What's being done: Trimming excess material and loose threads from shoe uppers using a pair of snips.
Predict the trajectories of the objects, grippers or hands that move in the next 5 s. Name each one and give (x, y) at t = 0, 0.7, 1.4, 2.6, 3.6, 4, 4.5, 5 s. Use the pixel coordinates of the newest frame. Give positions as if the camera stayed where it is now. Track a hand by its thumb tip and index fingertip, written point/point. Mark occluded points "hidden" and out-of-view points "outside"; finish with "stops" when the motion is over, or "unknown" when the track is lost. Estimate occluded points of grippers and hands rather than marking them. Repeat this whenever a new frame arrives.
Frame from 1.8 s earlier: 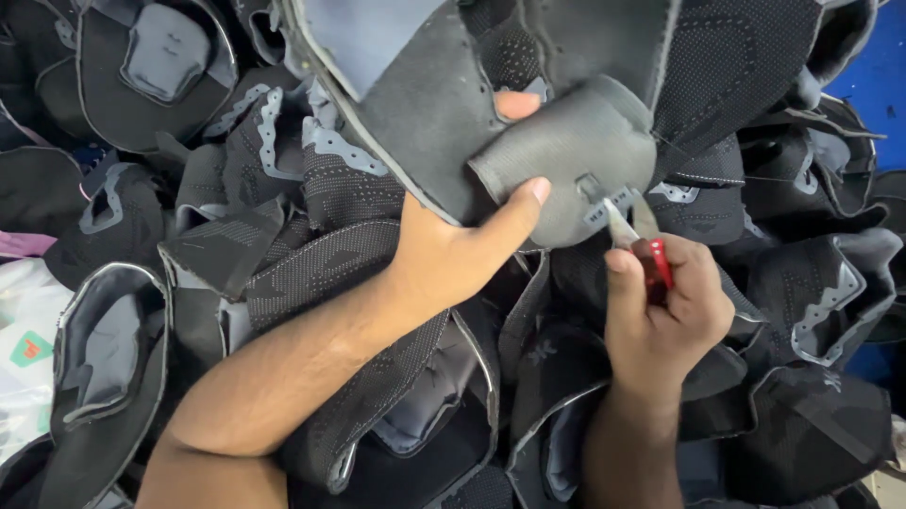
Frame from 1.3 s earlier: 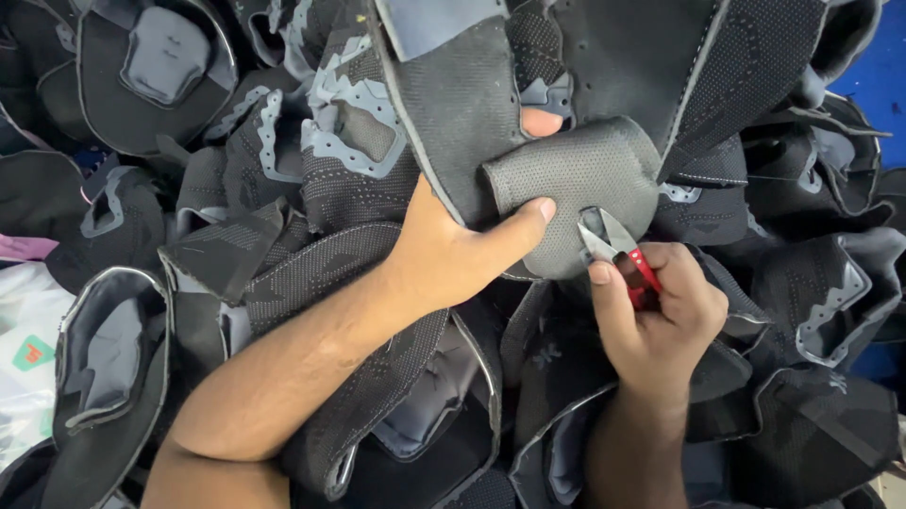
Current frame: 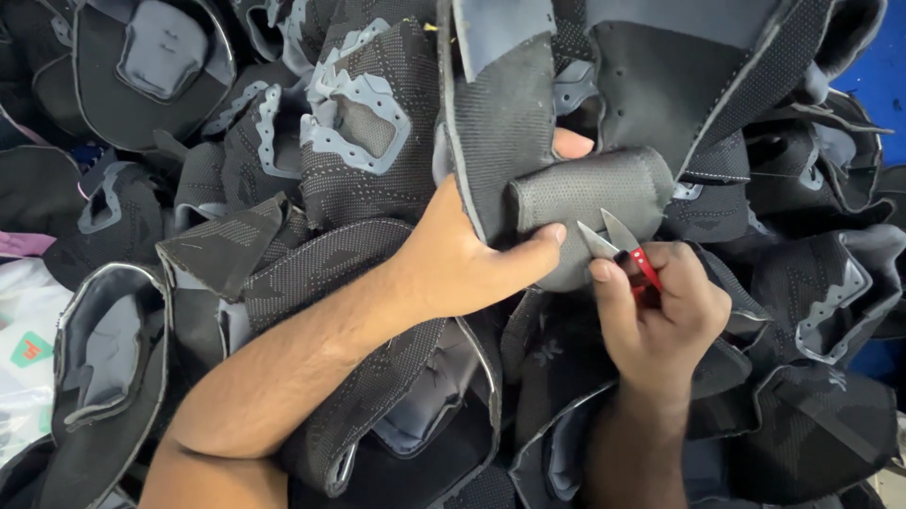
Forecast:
red-handled thread snips: (628, 259) (640, 253) (656, 256) (817, 315) (674, 263) (677, 297) (729, 305) (753, 296)
black knit shoe upper with grey eyelet trim: (580, 120) (511, 98) (523, 104) (627, 265) (626, 171) (648, 236) (650, 219) (641, 206)
left hand: (552, 231)/(566, 158) (553, 199)/(533, 102) (563, 212)/(542, 132) (533, 173)/(513, 22) (526, 207)/(551, 193) (549, 296)/(571, 284) (550, 267)/(557, 272) (547, 239)/(574, 221)
right hand: (600, 257)/(631, 269) (608, 256)/(639, 266) (633, 266)/(647, 272) (789, 309)/(736, 226) (644, 263)/(669, 268) (637, 302)/(704, 283) (716, 342)/(702, 309) (757, 328)/(720, 295)

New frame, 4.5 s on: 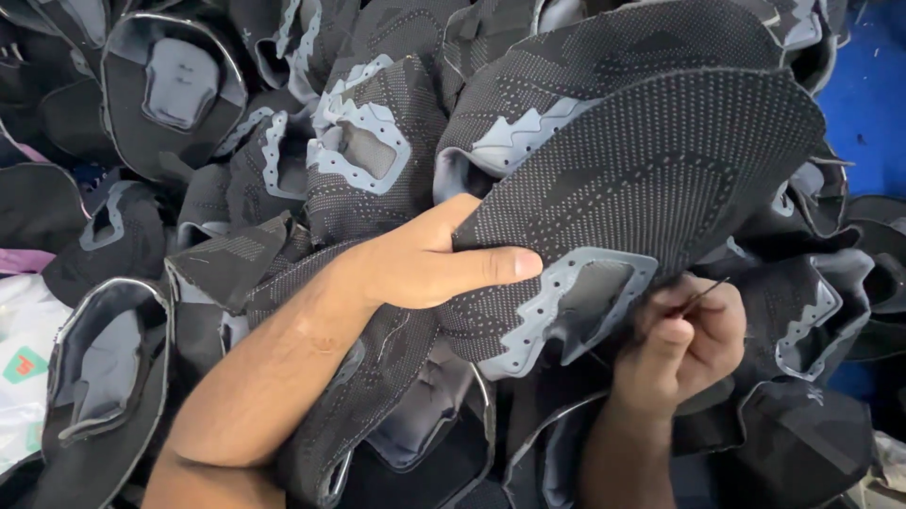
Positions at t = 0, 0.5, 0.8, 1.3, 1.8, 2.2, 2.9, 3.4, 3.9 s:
red-handled thread snips: (689, 304) (709, 295) (669, 300) (716, 303) (703, 286) (704, 281) (682, 289) (697, 299) (727, 305)
black knit shoe upper with grey eyelet trim: (616, 226) (608, 215) (609, 209) (610, 232) (587, 210) (585, 209) (576, 210) (577, 205) (580, 202)
left hand: (529, 269)/(536, 277) (526, 245)/(551, 231) (525, 241)/(549, 235) (529, 254)/(529, 270) (531, 218)/(536, 210) (529, 214)/(547, 225) (526, 212)/(554, 214) (528, 211)/(543, 215) (529, 210)/(544, 217)
right hand: (678, 336)/(668, 311) (711, 321)/(682, 297) (637, 300)/(662, 290) (724, 331)/(694, 306) (698, 301)/(677, 286) (702, 301)/(688, 278) (649, 282)/(696, 252) (661, 275)/(738, 235) (675, 277)/(816, 252)

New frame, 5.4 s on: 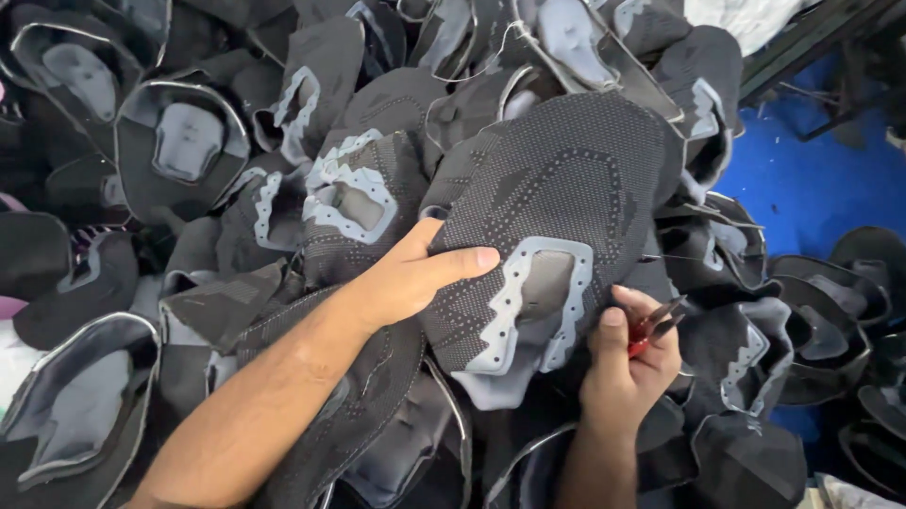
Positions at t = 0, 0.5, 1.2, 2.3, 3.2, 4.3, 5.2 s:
red-handled thread snips: (651, 328) (670, 341) (741, 431) (762, 432) (614, 310) (674, 295) (702, 307)
black knit shoe upper with grey eyelet trim: (545, 247) (552, 254) (551, 255) (549, 250) (568, 259) (514, 183) hidden
left hand: (489, 258)/(511, 247) (495, 271)/(507, 272) (497, 269)/(515, 269) (499, 261)/(517, 262) (502, 291)/(519, 286) (381, 195)/(402, 179) (433, 186)/(428, 163)
right hand: (612, 311)/(621, 293) (642, 350)/(637, 325) (830, 457)/(881, 386) (757, 425)/(752, 353) (595, 309)/(624, 301) (695, 319)/(664, 298) (732, 324)/(677, 310)

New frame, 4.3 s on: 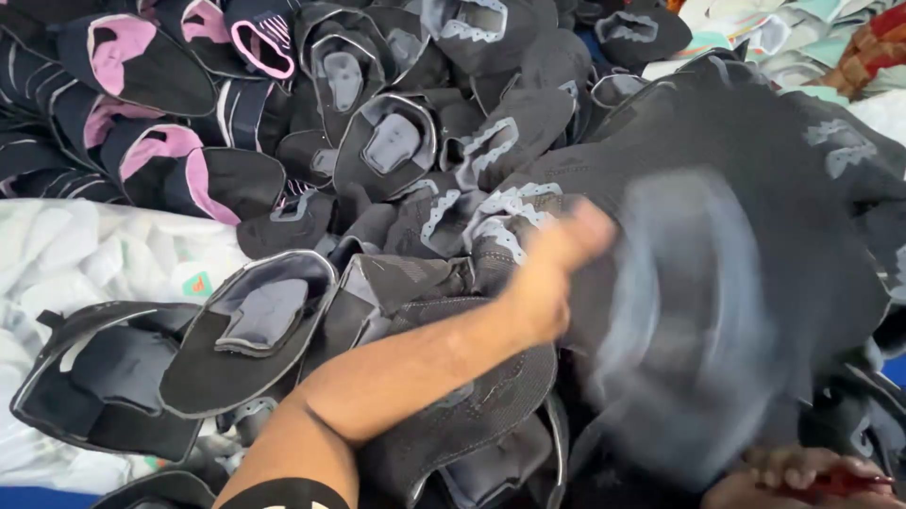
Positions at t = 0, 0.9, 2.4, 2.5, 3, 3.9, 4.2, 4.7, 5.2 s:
red-handled thread snips: (847, 482) (900, 501) (812, 479) outside outside (796, 452) (775, 426) (811, 458) (851, 494)
black knit shoe upper with grey eyelet trim: (695, 255) (695, 255) (781, 321) (789, 343) (746, 289) (764, 346) (737, 283) (807, 397) (812, 325)
left hand: (587, 249)/(602, 243) (633, 258)/(635, 238) (630, 292)/(650, 265) (637, 327)/(667, 279) (635, 264)/(648, 207) (652, 291)/(674, 225) (630, 272)/(690, 263) (669, 327)/(728, 299) (667, 361)/(693, 237)
right hand: outside/(831, 479) outside/(861, 490) (827, 479)/(775, 462) outside/(827, 482) outside (776, 435)/(783, 416) (760, 427)/(789, 416) (798, 460)/(811, 455) outside/(830, 482)

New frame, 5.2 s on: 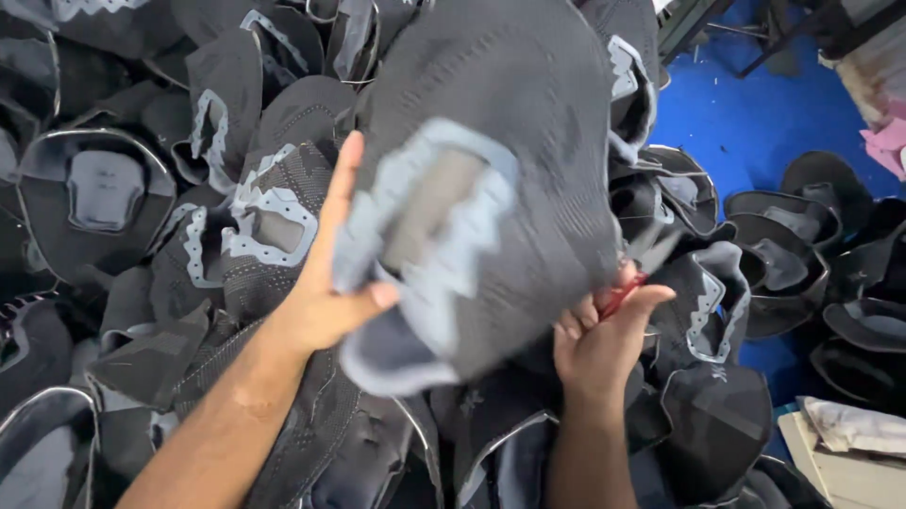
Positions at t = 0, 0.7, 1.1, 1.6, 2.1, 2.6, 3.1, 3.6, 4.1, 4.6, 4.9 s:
red-handled thread snips: (627, 283) (607, 317) (675, 312) (556, 328) (564, 299) (553, 330) (554, 346) (528, 309) (648, 279) (613, 281) (598, 290)
black knit shoe upper with grey eyelet trim: (481, 198) (504, 276) (587, 229) (505, 228) (463, 220) (458, 223) (462, 252) (450, 251) (462, 256) (469, 256) (460, 256)
left hand: (406, 300)/(372, 148) (422, 322)/(426, 218) (349, 242)/(358, 197) (463, 342)/(455, 280) (460, 294)/(452, 236) (461, 297)/(470, 251) (476, 315)/(477, 291) (463, 310)/(461, 295) (371, 232)/(341, 190) (438, 262)/(449, 220) (437, 270)/(451, 245)
right hand: (674, 303)/(611, 283) (568, 304)/(562, 287) (638, 309)/(617, 304) (511, 322)/(508, 330) (532, 285)/(529, 297) (517, 312)/(521, 333) (511, 348)/(528, 359) (509, 314)/(532, 315) (641, 297)/(619, 303) (585, 282)/(594, 292) (583, 292)/(583, 296)

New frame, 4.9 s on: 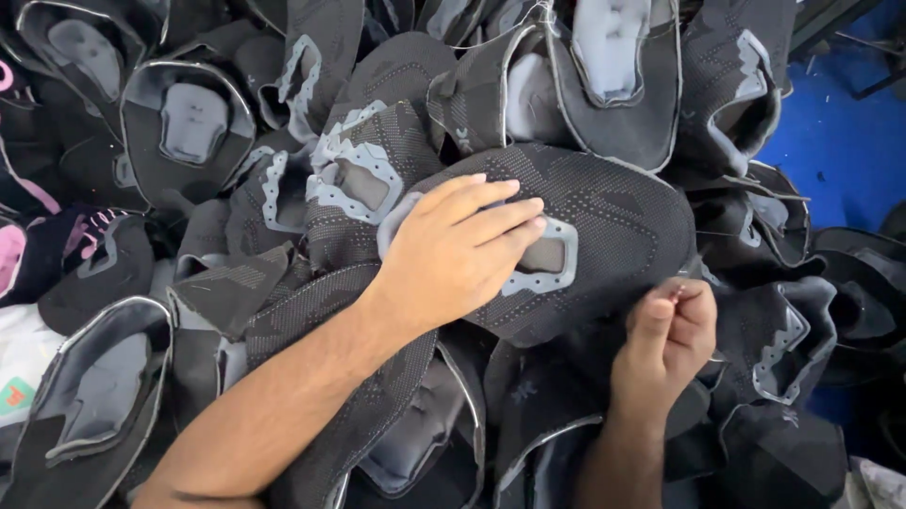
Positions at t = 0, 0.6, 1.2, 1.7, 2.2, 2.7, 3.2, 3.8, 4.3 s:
red-handled thread snips: (674, 297) (594, 293) (714, 314) (715, 312) (715, 305) (619, 291) (665, 303) (643, 307) (636, 313)
black knit shoe upper with grey eyelet trim: (545, 238) (543, 234) (533, 236) (538, 239) (406, 155) (478, 209) (505, 201) (476, 297) (548, 171)
left hand: (517, 248)/(538, 225) (520, 270)/(537, 262) (412, 166)/(354, 87) (442, 220)/(477, 141) (508, 206)/(523, 157) (438, 246)/(453, 223) (371, 232)/(411, 231) (373, 159)/(444, 216) (425, 211)/(508, 183)
right hand: (659, 296)/(654, 301) (570, 291)/(598, 293) (686, 270)/(673, 298) (676, 268)/(669, 305) (715, 324)/(663, 312) (641, 308)/(598, 290) (687, 330)/(629, 303) (625, 303)/(622, 280) (597, 291)/(611, 315)

